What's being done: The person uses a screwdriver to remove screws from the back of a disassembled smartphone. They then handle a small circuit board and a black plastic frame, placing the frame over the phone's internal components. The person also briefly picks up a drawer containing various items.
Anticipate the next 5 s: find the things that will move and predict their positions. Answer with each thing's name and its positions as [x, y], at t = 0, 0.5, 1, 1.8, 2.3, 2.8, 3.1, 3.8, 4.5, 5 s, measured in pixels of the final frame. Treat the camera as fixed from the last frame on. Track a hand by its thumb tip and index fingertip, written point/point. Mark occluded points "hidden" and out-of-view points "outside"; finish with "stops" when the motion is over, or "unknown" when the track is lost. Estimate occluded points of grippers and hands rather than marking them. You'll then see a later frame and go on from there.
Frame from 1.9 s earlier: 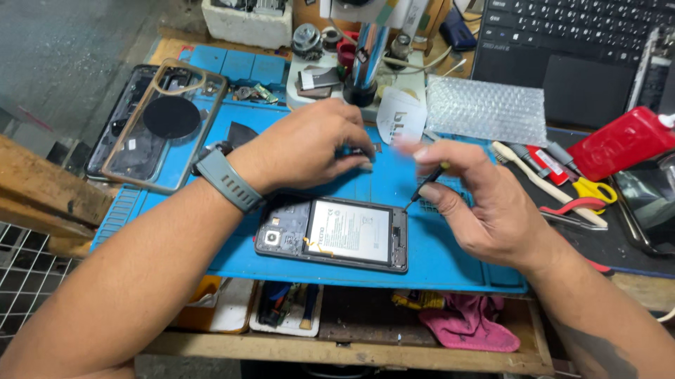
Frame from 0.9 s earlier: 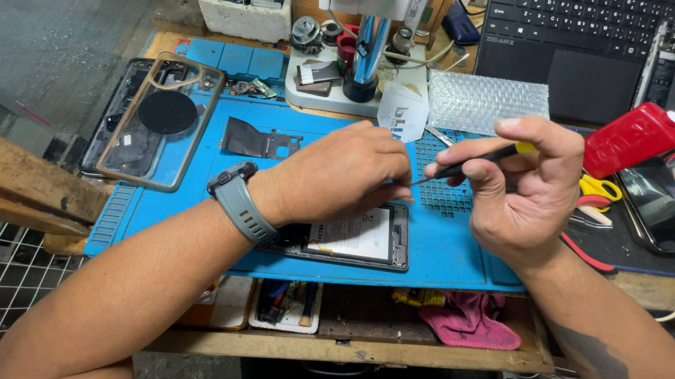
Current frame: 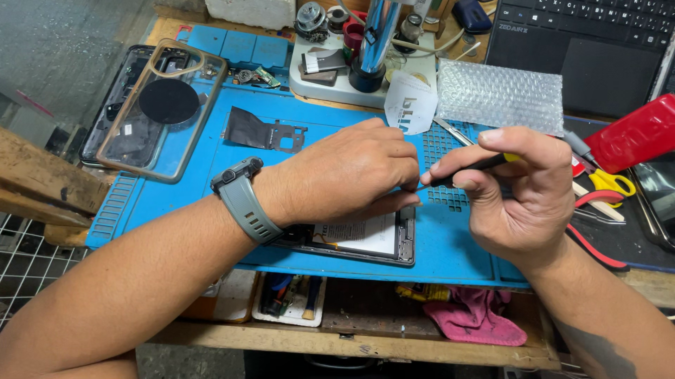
black screwdriver with yellow cap: [469, 171] [460, 184] [440, 204] [449, 194] [438, 190] [434, 192] [448, 184] [475, 177] [454, 197] [422, 221]
left hand: [414, 210]/[412, 188] [408, 215]/[402, 197] [383, 240]/[401, 222] [361, 119]/[362, 108] [365, 154]/[361, 143] [366, 155]/[359, 143] [376, 145]/[363, 136] [413, 215]/[405, 195] [409, 238]/[407, 214] [374, 264]/[405, 233]
right hand: [462, 179]/[498, 139] [444, 191]/[473, 162] [428, 205]/[446, 181] [418, 220]/[436, 166] [431, 211]/[443, 162] [428, 211]/[434, 178] [440, 194]/[458, 150] [465, 186]/[515, 146] [439, 208]/[469, 175] [420, 219]/[435, 198]

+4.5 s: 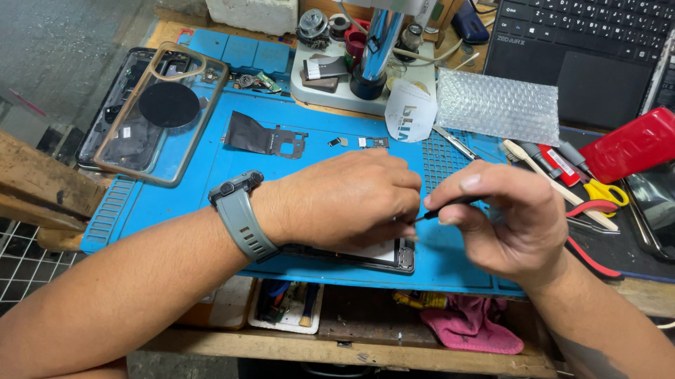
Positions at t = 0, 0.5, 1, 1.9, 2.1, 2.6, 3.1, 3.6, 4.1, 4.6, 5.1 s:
black screwdriver with yellow cap: [456, 203] [424, 227] [432, 221] [439, 214] [431, 217] [414, 229] [550, 174] [520, 221] [495, 224] [472, 237] [455, 240]
left hand: [409, 243]/[408, 220] [375, 269]/[406, 238] [379, 249]/[397, 223] [351, 150]/[350, 136] [356, 162]/[359, 151] [370, 163]/[375, 154] [404, 169]/[387, 155] [428, 237]/[407, 212] [426, 250]/[405, 219] [414, 247]/[399, 227] [393, 297]/[423, 239]
right hand: [440, 213]/[471, 181] [421, 224]/[437, 205] [417, 257]/[435, 198] [417, 236]/[436, 196] [417, 233]/[427, 196] [424, 225]/[422, 210] [540, 176]/[601, 145] [515, 219]/[573, 200] [489, 228]/[539, 203] [458, 243]/[496, 224] [444, 241]/[471, 223]

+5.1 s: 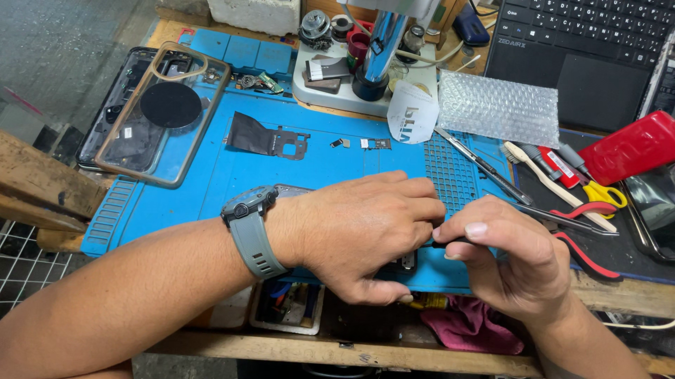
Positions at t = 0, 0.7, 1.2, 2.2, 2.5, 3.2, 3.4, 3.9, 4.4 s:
black screwdriver with yellow cap: [459, 242] [451, 229] [449, 227] [471, 222] [477, 222] [474, 222] [474, 220] [520, 222] [500, 229]
left hand: [397, 299]/[426, 240] [360, 131]/[363, 111] [347, 138]/[345, 122] [359, 143]/[353, 134] [365, 150]/[364, 139] [372, 147]/[362, 138] [382, 144]/[364, 142] [410, 221]/[410, 210] [423, 255]/[411, 227]
right hand: [447, 243]/[476, 225] [436, 253]/[469, 194] [446, 250]/[466, 205] [466, 228]/[494, 189] [477, 223]/[514, 187] [474, 220]/[511, 184] [475, 221]/[514, 181] [522, 224]/[581, 204] [499, 237]/[547, 215]

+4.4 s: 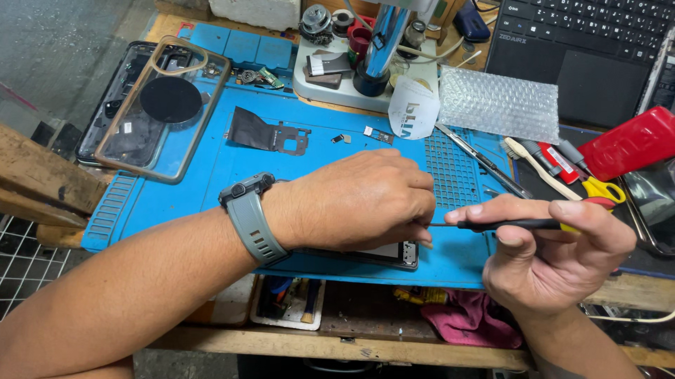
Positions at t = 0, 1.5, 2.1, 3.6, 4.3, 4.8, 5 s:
black screwdriver with yellow cap: [506, 225] [465, 256] [458, 258] [455, 245] [451, 252] [441, 261] [434, 262]
left hand: [428, 251]/[417, 223] [393, 309]/[423, 262] [392, 306]/[422, 261] [354, 126]/[351, 112] [366, 149]/[365, 141] [361, 146]/[359, 134] [385, 150]/[374, 140]
right hand: [506, 233]/[554, 212] [463, 262]/[491, 244] [457, 263]/[482, 246] [455, 266]/[478, 221] [449, 264]/[470, 230] [427, 279]/[459, 251] [433, 280]/[451, 255]

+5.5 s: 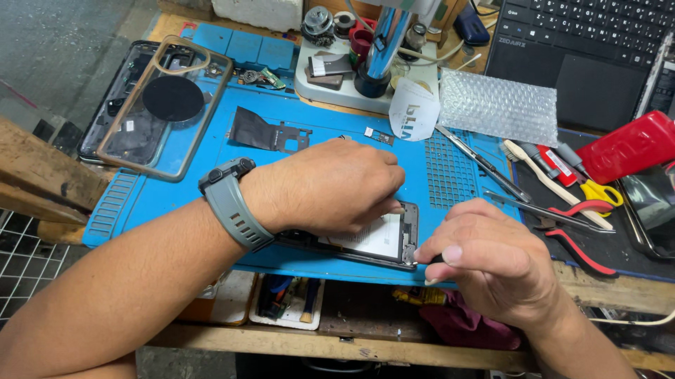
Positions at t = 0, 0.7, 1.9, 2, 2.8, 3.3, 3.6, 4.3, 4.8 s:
disassembled smartphone: [353, 239] [353, 239] [353, 239] [353, 239] [353, 239] [353, 239] [353, 239] [373, 233] [374, 234]
black screwdriver with yellow cap: [438, 259] [500, 220] [491, 227] [482, 230] [448, 258] [436, 260] [439, 249] [439, 240] [429, 264]
left hand: [397, 214]/[376, 193] [423, 245]/[406, 214] [424, 256]/[409, 227] [420, 258]/[405, 230] [381, 311]/[412, 264] [378, 311]/[408, 270] [376, 278]/[405, 218] [357, 270]/[380, 205] [357, 269]/[379, 204]
right hand: [429, 271]/[454, 248] [481, 228]/[543, 205] [474, 241]/[533, 207] [465, 243]/[520, 208] [439, 270]/[464, 247] [427, 272]/[462, 253] [427, 273]/[459, 245] [440, 275]/[470, 231] [434, 272]/[450, 255]

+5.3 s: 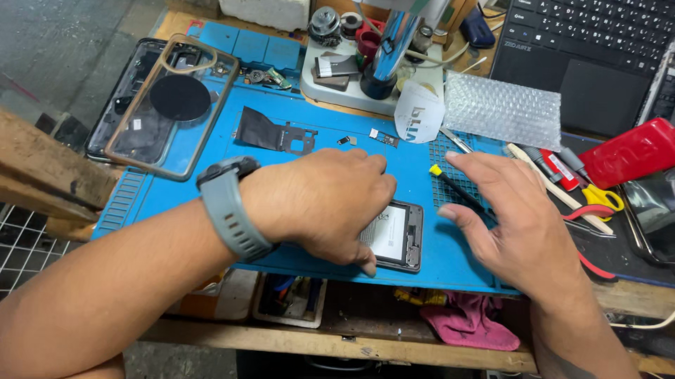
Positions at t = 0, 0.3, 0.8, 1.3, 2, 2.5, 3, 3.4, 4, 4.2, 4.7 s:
disassembled smartphone: [384, 234] [378, 233] [387, 236] [397, 186] [358, 164] [361, 202] [358, 205] [353, 203] [350, 219] [373, 239] [394, 234]
left hand: [365, 272]/[373, 201] [361, 276]/[376, 198] [368, 265]/[394, 199] [319, 201]/[262, 120] [294, 155]/[391, 150] [297, 195]/[401, 194] [296, 200]/[398, 201] [289, 197]/[392, 195] [345, 289]/[339, 167] [373, 283]/[387, 200] [391, 272]/[411, 201]
right hand: [441, 217]/[452, 160] [402, 258]/[402, 196] [399, 268]/[397, 223] [440, 224]/[436, 187] [417, 283]/[427, 199] [493, 275]/[408, 191] [474, 285]/[406, 200] [457, 282]/[407, 192] [511, 161]/[493, 134] [449, 148]/[452, 128] [397, 151]/[400, 136]

